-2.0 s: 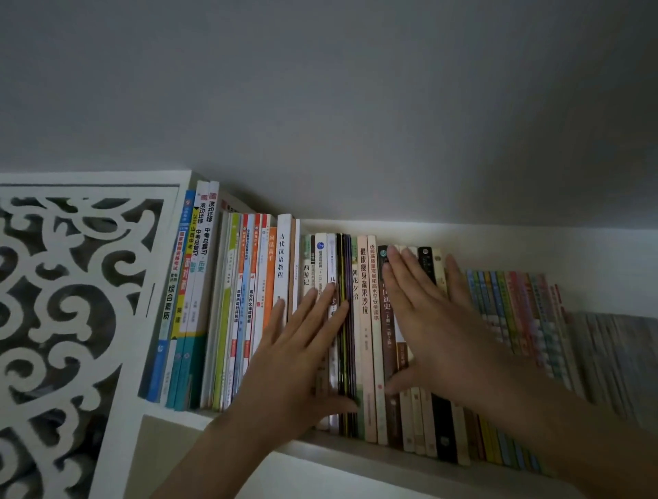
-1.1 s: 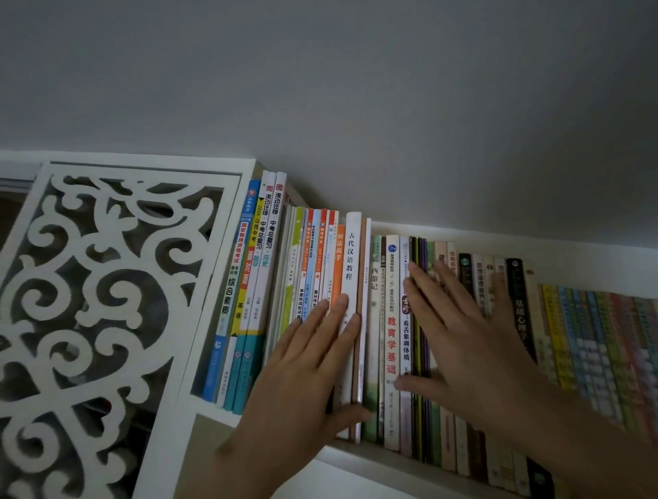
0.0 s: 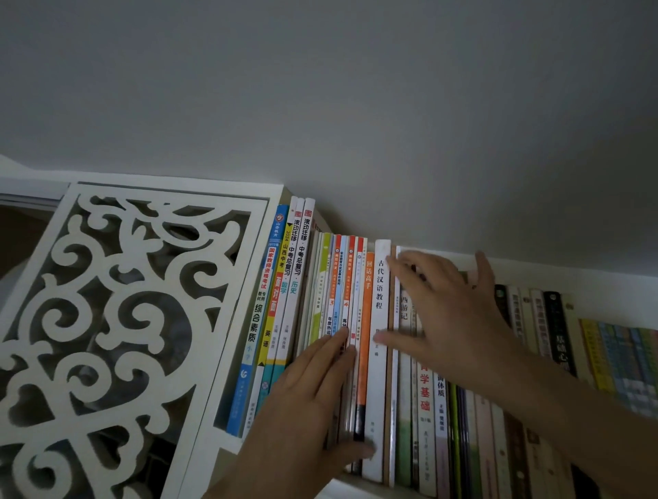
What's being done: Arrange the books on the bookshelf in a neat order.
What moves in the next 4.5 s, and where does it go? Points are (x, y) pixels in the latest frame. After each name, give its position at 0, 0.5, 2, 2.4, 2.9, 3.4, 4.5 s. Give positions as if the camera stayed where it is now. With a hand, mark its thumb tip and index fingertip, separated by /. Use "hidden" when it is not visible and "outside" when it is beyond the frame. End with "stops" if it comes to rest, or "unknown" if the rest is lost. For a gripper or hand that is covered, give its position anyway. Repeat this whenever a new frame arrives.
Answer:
orange paperback book: (364, 350) (364, 350) (368, 328) (360, 343) (286, 386) (415, 410) (483, 391)
left hand: (378, 447)/(355, 348) (394, 297)/(383, 238) (383, 362)/(360, 325) (354, 392)/(339, 355) (256, 456)/(225, 395) (386, 473)/(352, 400) (453, 448)/(409, 363)
right hand: (367, 338)/(387, 257) (372, 300)/(378, 251) (390, 359)/(390, 234) (387, 360)/(388, 236) (386, 358)/(382, 243) (482, 426)/(473, 375) (522, 372)/(511, 269)

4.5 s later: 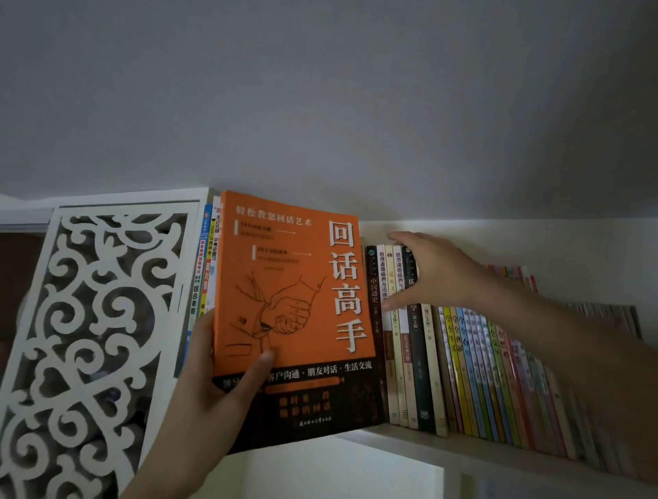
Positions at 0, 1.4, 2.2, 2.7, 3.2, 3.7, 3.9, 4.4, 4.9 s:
orange paperback book: (298, 321) (316, 314) (353, 293) (366, 320) (379, 324) (375, 328) (372, 327) (369, 321) (369, 321)
left hand: (271, 357)/(250, 310) (309, 341)/(277, 294) (341, 306)/(329, 273) (373, 324)/(370, 299) (383, 342)/(379, 290) (395, 360)/(365, 270) (379, 376)/(365, 281) (314, 384)/(287, 300) (293, 386)/(277, 302)
right hand: (378, 310)/(386, 232) (376, 285)/(383, 245) (379, 297)/(385, 243) (401, 279)/(400, 214) (498, 364)/(509, 261) (491, 375)/(502, 252) (442, 379)/(444, 243) (435, 406)/(445, 286) (435, 406)/(426, 294)

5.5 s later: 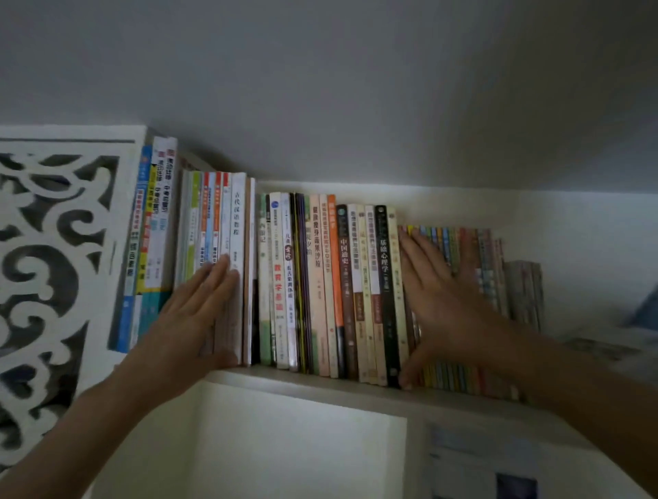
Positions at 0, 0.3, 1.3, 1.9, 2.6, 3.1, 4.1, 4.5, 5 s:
bunch of thin white booklets: (607, 355) (607, 355) outside outside (634, 348) (613, 343) (612, 342) (576, 320) (576, 320)
left hand: (234, 361)/(233, 266) (236, 370)/(245, 272) (545, 353)/(533, 289) (573, 402)/(545, 337) (588, 377)/(543, 257) (592, 342)/(557, 257) (455, 368)/(449, 290) (412, 369)/(390, 274) (291, 359)/(273, 270)
right hand: (391, 390)/(390, 240) (398, 390)/(392, 240) (647, 346)/(653, 384) (577, 314)/(565, 285) (562, 364)/(534, 293) (567, 419)/(516, 304) (555, 382)/(572, 255) (434, 354)/(433, 253) (343, 364)/(361, 275)

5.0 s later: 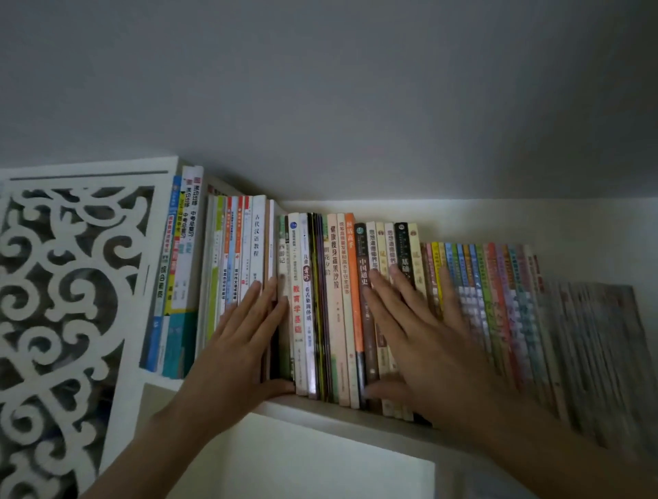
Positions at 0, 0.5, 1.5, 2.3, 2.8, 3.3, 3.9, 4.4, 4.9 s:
blue and cream exam textbook: (164, 271) (164, 271) (164, 271) (164, 271) (168, 264) (167, 267) (149, 258) (53, 249) (16, 275)
left hand: (304, 384)/(286, 290) (269, 374)/(248, 288) (181, 366)/(160, 284) (152, 328)/(159, 303) (163, 304)/(175, 305) (164, 309)/(166, 297) (157, 319)/(140, 296) outside outside
right hand: (357, 391)/(377, 295) (387, 422)/(374, 291) (222, 374)/(255, 280) (152, 330)/(160, 237) (165, 359)/(169, 244) (167, 358)/(154, 259) (171, 356)/(159, 256) (164, 365)/(164, 259) (196, 309)/(189, 263)

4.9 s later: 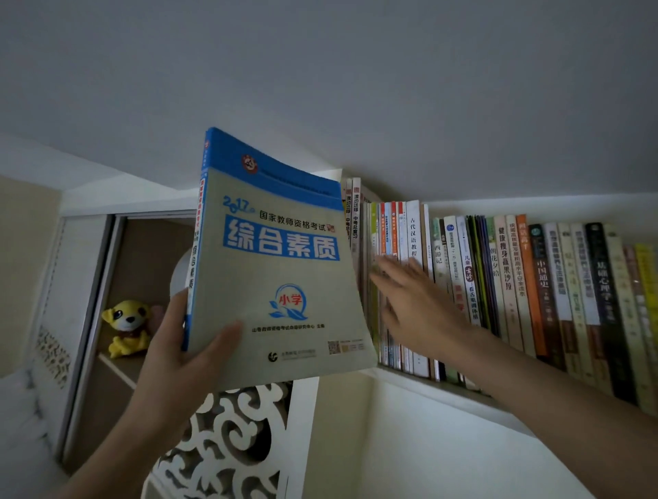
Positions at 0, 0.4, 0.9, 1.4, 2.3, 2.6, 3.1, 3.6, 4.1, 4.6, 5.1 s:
blue and cream exam textbook: (278, 268) (325, 276) (249, 262) (256, 263) (286, 270) (295, 263) (289, 258) (294, 261) (289, 263) (292, 262) (285, 263)
left hand: (240, 326)/(228, 292) (283, 348)/(270, 313) (216, 333)/(200, 305) (223, 339)/(201, 307) (255, 332)/(244, 302) (267, 320)/(250, 292) (262, 321)/(246, 289) (263, 323)/(249, 292) (250, 326)/(239, 292) (247, 316)/(242, 281) (236, 318)/(234, 283)
right hand: (375, 301)/(365, 261) (416, 298)/(402, 267) (362, 324)/(363, 265) (350, 276)/(360, 213) (356, 234)/(363, 206) (349, 234)/(354, 203) (359, 232)/(358, 202) (358, 231)/(357, 197) (359, 224)/(355, 192) (366, 217)/(358, 193) (352, 212)/(357, 203)

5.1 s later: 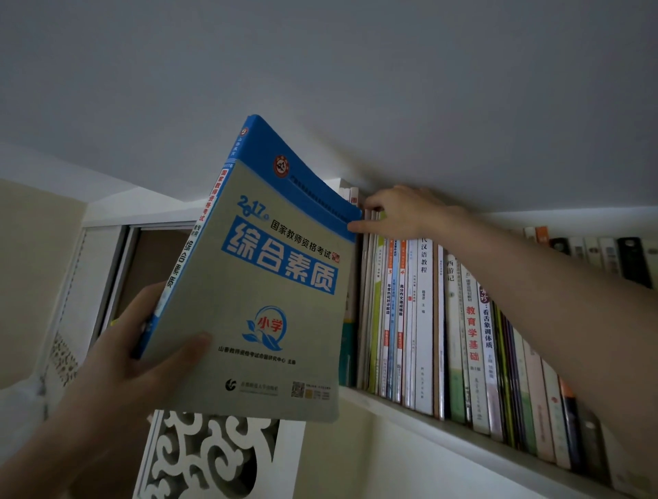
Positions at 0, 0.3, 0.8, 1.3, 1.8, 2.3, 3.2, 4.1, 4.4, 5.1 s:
blue and cream exam textbook: (263, 278) (263, 285) (251, 286) (250, 289) (242, 291) (245, 292) (248, 336) (264, 335) (278, 326) (290, 296)
left hand: (205, 338)/(203, 299) (199, 346)/(200, 300) (187, 332)/(187, 286) (190, 346)/(184, 297) (185, 357)/(179, 312) (186, 366)/(180, 318) (174, 394)/(181, 337) (204, 408)/(206, 354) (234, 397)/(220, 345) (247, 354)/(239, 312)
right hand: (348, 224)/(356, 215) (349, 225)/(364, 221) (353, 245)/(359, 220) (351, 281)/(361, 201) (353, 285)/(360, 264) (337, 361)/(357, 265) (365, 284)/(362, 252) (354, 262)/(360, 252) (358, 249)/(366, 243) (346, 289)/(367, 241)

